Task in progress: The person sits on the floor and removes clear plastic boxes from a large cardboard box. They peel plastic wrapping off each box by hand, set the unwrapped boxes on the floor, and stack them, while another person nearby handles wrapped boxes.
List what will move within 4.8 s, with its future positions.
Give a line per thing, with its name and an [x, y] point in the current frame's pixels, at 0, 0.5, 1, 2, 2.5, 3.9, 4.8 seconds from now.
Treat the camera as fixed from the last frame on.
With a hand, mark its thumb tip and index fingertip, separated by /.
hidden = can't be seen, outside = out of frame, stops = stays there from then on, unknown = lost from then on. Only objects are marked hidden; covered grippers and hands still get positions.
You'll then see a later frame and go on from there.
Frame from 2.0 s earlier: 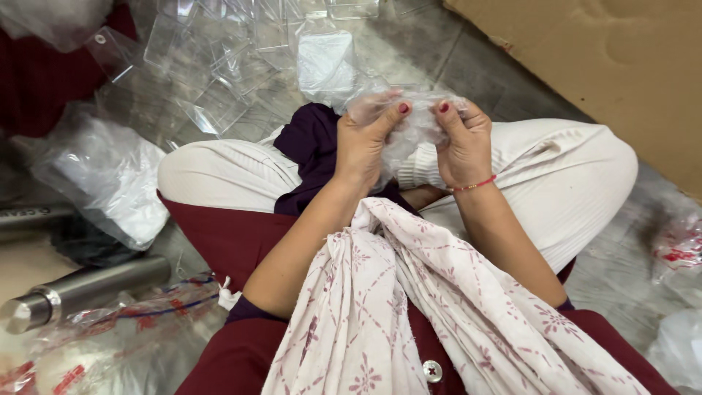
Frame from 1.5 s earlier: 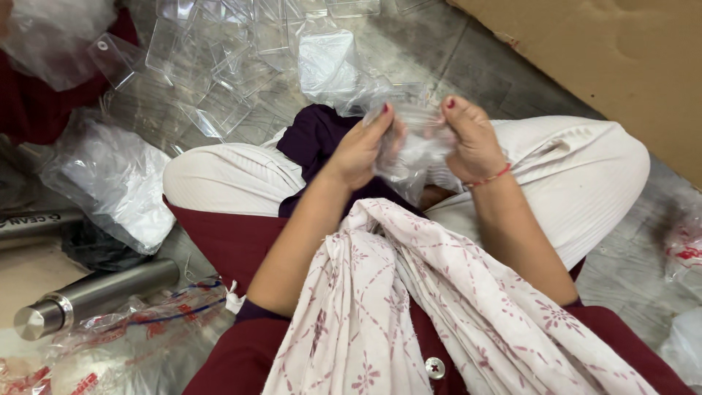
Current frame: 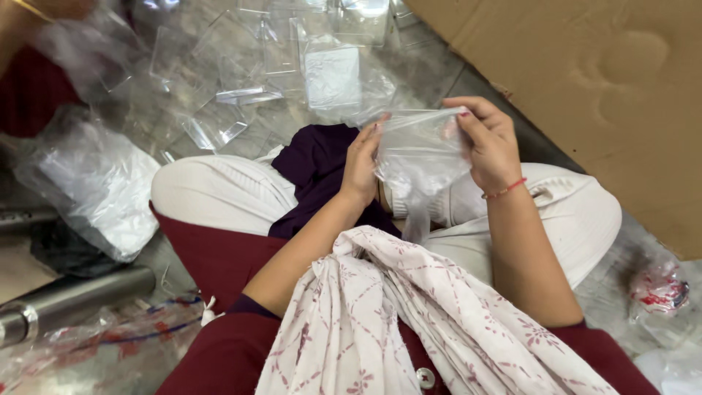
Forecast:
large clear packet of white plastic bags: [90, 187] [90, 187] [90, 187] [90, 187] [90, 187] [120, 189] [131, 211]
thin clear plastic bag: [422, 156] [389, 162] [438, 125] hidden hidden hidden hidden
clear plastic box: [422, 137] [388, 160] hidden hidden hidden hidden hidden
left hand: [376, 131]/[388, 117] [398, 167]/[402, 158] [384, 85]/[416, 55] [248, 1]/outside unknown
right hand: [461, 111]/[450, 100] [415, 143]/[403, 141] [465, 97]/[465, 96] [433, 127]/[429, 126] [442, 126]/[438, 123] [441, 122]/[439, 118] [217, 155]/[212, 149]

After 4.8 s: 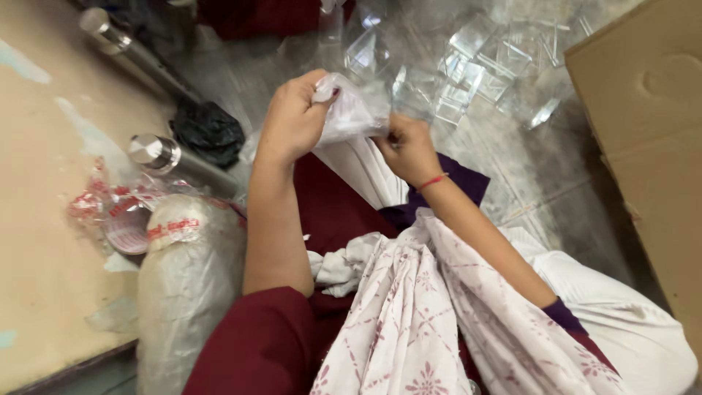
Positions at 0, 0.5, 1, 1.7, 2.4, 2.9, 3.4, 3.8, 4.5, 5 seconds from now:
large clear packet of white plastic bags: [313, 129] [246, 122] [338, 113] [273, 110] stops
bundle of thin white plastic bags: [346, 108] [312, 97] [399, 102] [539, 124] [439, 211] [441, 182] [468, 176] [488, 190] [505, 233] [490, 232]
left hand: [340, 96]/[347, 94] [306, 78]/[318, 66] [408, 139]/[400, 107] [427, 107]/[481, 148] [444, 179]/[448, 172] [446, 157]/[446, 146] [468, 158]/[473, 153] [472, 173]/[479, 160] [505, 219]/[510, 224] [495, 191]/[491, 211]
right hand: [372, 131]/[371, 125] [360, 138]/[359, 89] [408, 92]/[408, 101] [596, 148]/[628, 114] [422, 253]/[416, 248] [469, 259]/[462, 252] [539, 232]/[575, 174] [539, 175]/[540, 173] [504, 212]/[505, 220] [501, 203]/[498, 216]

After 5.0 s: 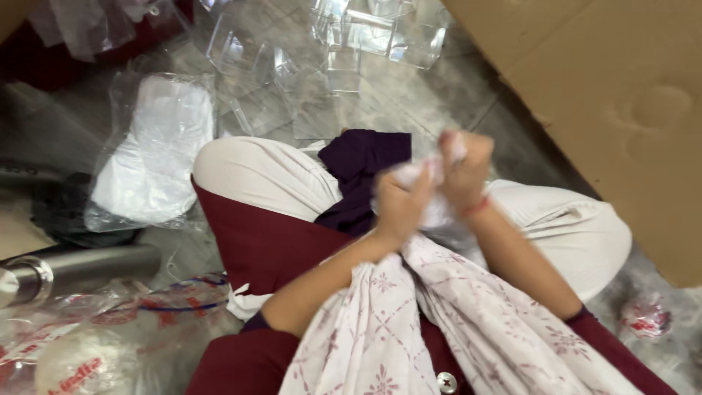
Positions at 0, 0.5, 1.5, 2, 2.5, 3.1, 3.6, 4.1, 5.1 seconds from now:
bundle of thin white plastic bags: [430, 192] [387, 164] [403, 153] [423, 178] [415, 186] [417, 184] [427, 196] [396, 197] [400, 186]
clear plastic box: hidden hidden hidden [426, 114] [426, 114] [426, 114] [426, 114] [426, 114] [426, 163]
thin clear plastic bag: hidden hidden hidden hidden hidden [432, 163] [436, 173] [425, 177] [434, 195]
left hand: [420, 152]/[423, 173] [347, 124]/[349, 123] [396, 142]/[393, 116] [421, 155]/[415, 132] [411, 147]/[401, 132] [412, 131]/[411, 116] [416, 132]/[418, 129] [376, 146]/[374, 141] [393, 130]/[395, 147]
right hand: [430, 159]/[432, 171] [366, 88]/[389, 75] [445, 129]/[453, 95] [460, 141]/[453, 134] [449, 147]/[444, 145] [449, 144]/[447, 132] [461, 145]/[452, 147] [485, 157]/[488, 163] [447, 145]/[414, 149]

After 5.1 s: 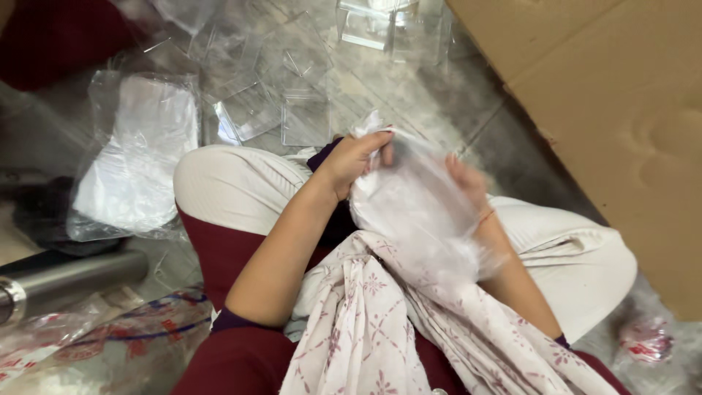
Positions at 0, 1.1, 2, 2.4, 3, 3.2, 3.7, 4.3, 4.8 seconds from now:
bundle of thin white plastic bags: [395, 195] [426, 147] [413, 190] [406, 199] [410, 204] [417, 213] [405, 209] [396, 193] [369, 192]
clear plastic box: hidden hidden [415, 127] [415, 127] [415, 127] [415, 127] [415, 127] [412, 131] [406, 191]
thin clear plastic bag: hidden hidden [439, 180] [436, 192] [431, 193] [434, 198] [429, 180] [412, 167] [417, 215]
left hand: [389, 137]/[391, 154] [404, 100]/[407, 102] [402, 149]/[397, 128] [406, 166]/[403, 142] [402, 161]/[400, 144] [403, 156]/[406, 155] [387, 143]/[390, 155] [377, 117]/[383, 108] [388, 149]/[393, 153]
right hand: [444, 159]/[409, 159] [389, 56]/outside [467, 151]/[462, 147] [451, 155]/[444, 149] [452, 157]/[445, 160] [468, 157]/[444, 174] [483, 140]/[476, 151] [449, 123]/[439, 110] [444, 181]/[408, 177]

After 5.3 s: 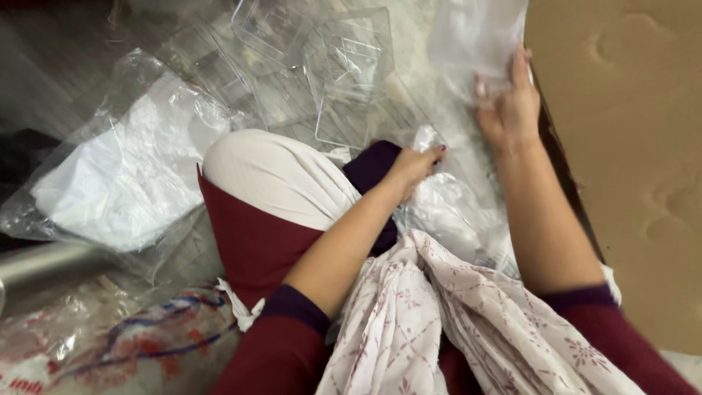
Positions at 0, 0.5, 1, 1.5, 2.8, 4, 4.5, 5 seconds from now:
bundle of thin white plastic bags: [452, 203] [460, 215] [431, 203] [430, 186] [326, 201] [321, 197] [339, 199] [332, 201]
clear plastic box: [478, 44] [434, 19] outside outside hidden hidden hidden hidden
thin clear plastic bag: [477, 46] [430, 20] outside outside hidden hidden hidden hidden
clear plastic box: hidden hidden hidden hidden [420, 191] [403, 181] [434, 199] [427, 201]
clear plastic box lid: hidden hidden hidden hidden [426, 188] [477, 190] [436, 198] [428, 200]
left hand: [445, 149]/[440, 166] [474, 167]/[465, 167] [434, 149]/[431, 153] [388, 110]/[396, 113] [383, 192]/[414, 169] [390, 182]/[385, 187] [419, 208]/[426, 182] [409, 210]/[415, 183]
right hand: [522, 44]/[504, 31] [393, 80]/[390, 82] [438, 84]/[441, 67] [476, 117]/[471, 108] [445, 230]/[470, 165] [512, 210]/[495, 157] [455, 210]/[453, 157] [455, 212]/[443, 160]

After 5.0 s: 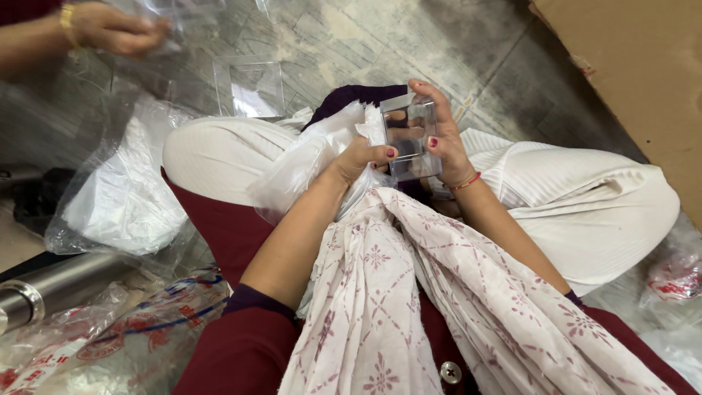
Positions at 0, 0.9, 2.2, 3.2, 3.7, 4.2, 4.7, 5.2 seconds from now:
bundle of thin white plastic bags: [313, 162] [312, 140] [411, 136] [412, 160] [439, 142] [423, 156] [445, 157] [457, 153]
clear plastic box: [411, 137] [451, 56] [443, 55] [443, 55] [432, 50] [450, 97] outside outside
clear plastic box lid: [415, 135] [452, 53] [444, 53] [444, 53] [433, 47] [450, 95] outside outside
thin clear plastic bag: hidden hidden [428, 106] [465, 120] [437, 77] [470, 153] [439, 4] outside
left hand: [391, 152]/[402, 120] [327, 59]/[353, 46] [412, 91]/[405, 78] [412, 97]/[414, 104] [391, 42]/[396, 43] [416, 69]/[415, 82] [407, 83]/[414, 86] [434, 96]/[442, 87]
right hand: [433, 141]/[419, 85] [375, 121]/[406, 23] [456, 85]/[448, 82] [538, 69]/[531, 73] [455, 11]/[451, 5] [487, 79]/[457, 81] outside outside

